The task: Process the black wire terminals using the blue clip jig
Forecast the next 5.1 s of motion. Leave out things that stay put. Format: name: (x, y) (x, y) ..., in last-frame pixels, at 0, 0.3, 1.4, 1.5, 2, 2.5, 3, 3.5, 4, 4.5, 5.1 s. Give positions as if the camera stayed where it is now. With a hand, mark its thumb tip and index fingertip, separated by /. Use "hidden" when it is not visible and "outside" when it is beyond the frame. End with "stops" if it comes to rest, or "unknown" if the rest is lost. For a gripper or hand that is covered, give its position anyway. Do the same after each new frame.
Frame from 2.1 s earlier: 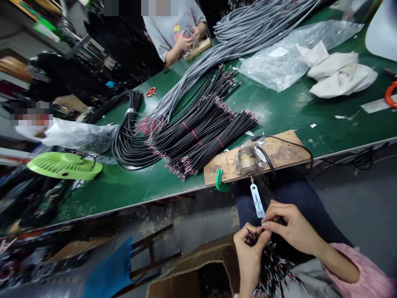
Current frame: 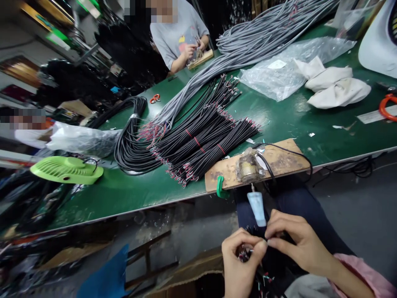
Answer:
bundle of black wires: (252, 260) (258, 260) (257, 263) (257, 263) (258, 262) (257, 263) (258, 262) (259, 259) (251, 263) (252, 250) (260, 259)
left hand: (264, 238)/(264, 249) (269, 243)/(263, 241) (257, 245)/(263, 257) (255, 243)/(263, 261) (260, 241)/(265, 259) (259, 239)/(266, 256) (261, 237)/(266, 254) (263, 236)/(268, 254) (265, 243)/(264, 247) (265, 230)/(266, 240) (270, 242)/(260, 245)
right hand: (269, 241)/(268, 241) (263, 247)/(264, 251) (269, 238)/(269, 247) (268, 237)/(268, 244) (268, 234)/(264, 242) (264, 234)/(263, 242) (268, 234)/(263, 241) (270, 234)/(267, 241) (258, 198)/(255, 212) (261, 192)/(250, 212) (259, 236)/(260, 238)

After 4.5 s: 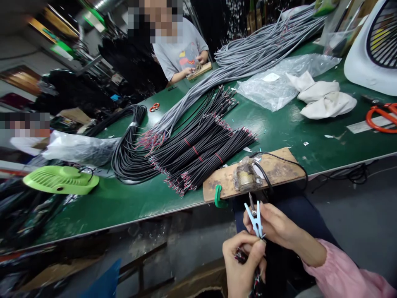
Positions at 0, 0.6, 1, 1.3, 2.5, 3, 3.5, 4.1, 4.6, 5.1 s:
bundle of black wires: (249, 263) (258, 273) (257, 272) (255, 274) (253, 274) (251, 275) (249, 263) (256, 271) stops
left hand: (262, 241)/(264, 252) (268, 254)/(258, 257) (271, 259)/(258, 263) (263, 260)/(254, 268) (261, 252)/(263, 267) (266, 257)/(263, 261) (261, 243)/(259, 249) (267, 253)/(259, 237) (260, 255)/(258, 264) (257, 260)/(256, 264)
right hand: (257, 202)/(247, 222) (257, 248)/(258, 250) (263, 245)/(264, 253) (264, 247)/(266, 254) (260, 244)/(266, 255) (260, 210)/(249, 223) (257, 205)/(248, 222) (253, 251)/(256, 250) (253, 242)/(261, 253) (262, 243)/(259, 251)

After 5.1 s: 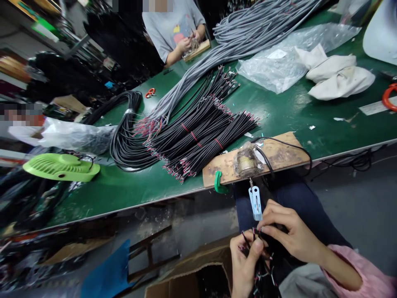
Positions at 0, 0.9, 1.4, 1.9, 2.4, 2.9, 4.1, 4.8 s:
bundle of black wires: (254, 252) (257, 249) (257, 251) (255, 249) (250, 253) (247, 241) (251, 250) (250, 253)
left hand: (257, 241)/(255, 244) (258, 235)/(259, 248) (259, 237)/(262, 252) (261, 234)/(260, 242) (265, 239)/(264, 242) (260, 224)/(259, 231) (252, 235)/(258, 246) (263, 241)/(262, 240)
right hand: (262, 226)/(259, 233) (266, 231)/(258, 233) (260, 235)/(257, 234) (265, 228)/(266, 237) (262, 211)/(263, 219) (255, 188)/(248, 206) (260, 223)/(262, 235) (260, 207)/(259, 216)

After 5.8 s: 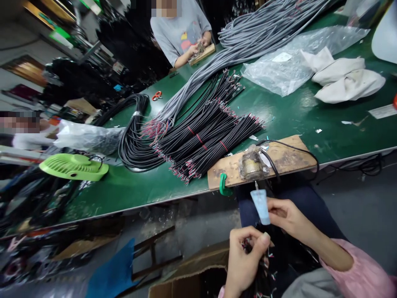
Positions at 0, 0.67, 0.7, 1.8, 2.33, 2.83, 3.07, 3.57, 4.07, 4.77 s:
bundle of black wires: (256, 252) (258, 254) (258, 254) (259, 254) (261, 253) (251, 247) (254, 242) (255, 249) (262, 256) (260, 258)
left hand: (265, 237)/(263, 242) (257, 238)/(253, 248) (257, 238)/(253, 248) (260, 234)/(261, 243) (266, 241)/(265, 244) (261, 231)/(258, 236) (265, 229)/(263, 235) (265, 232)/(263, 240) unknown
right hand: (261, 216)/(262, 221) (262, 227)/(261, 237) (262, 227)/(261, 237) (265, 227)/(264, 232) (266, 224)/(268, 231) (260, 190)/(251, 206) (262, 189)/(251, 205) (271, 197)/(261, 206) (254, 243)/(257, 247) (266, 226)/(266, 235)

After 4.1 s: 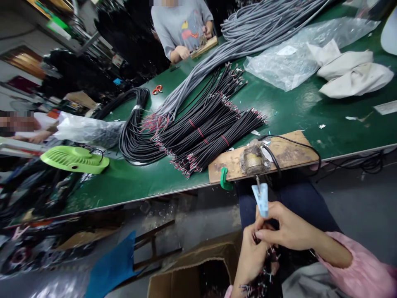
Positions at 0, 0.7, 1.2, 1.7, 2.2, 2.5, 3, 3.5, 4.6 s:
bundle of black wires: (262, 248) (260, 250) (259, 249) (260, 249) (258, 241) (257, 239) (260, 249) (258, 250) (261, 251)
right hand: (254, 235)/(257, 240) (267, 220)/(267, 228) (269, 220)/(272, 230) (266, 225)/(270, 231) (263, 186)/(254, 199) (269, 181)/(256, 201) (255, 236)/(256, 235) (263, 214)/(264, 226) (270, 227)/(269, 231)

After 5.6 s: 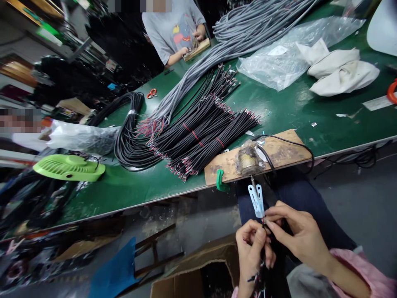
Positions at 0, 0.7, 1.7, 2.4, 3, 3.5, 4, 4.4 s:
bundle of black wires: (259, 250) (259, 250) (252, 238) (262, 253) (260, 255) stops
left hand: (260, 229)/(266, 239) (260, 229)/(265, 241) (261, 224)/(261, 229) (274, 236)/(266, 236) (260, 235)/(265, 246) (259, 238)/(266, 244) (255, 232)/(264, 253) (255, 229)/(263, 248)
right hand: (268, 220)/(264, 219) (265, 224)/(261, 225) (260, 183)/(249, 204) (254, 231)/(260, 240) (269, 225)/(260, 228) (267, 232)/(267, 238) (265, 227)/(261, 232) (268, 229)/(264, 234)

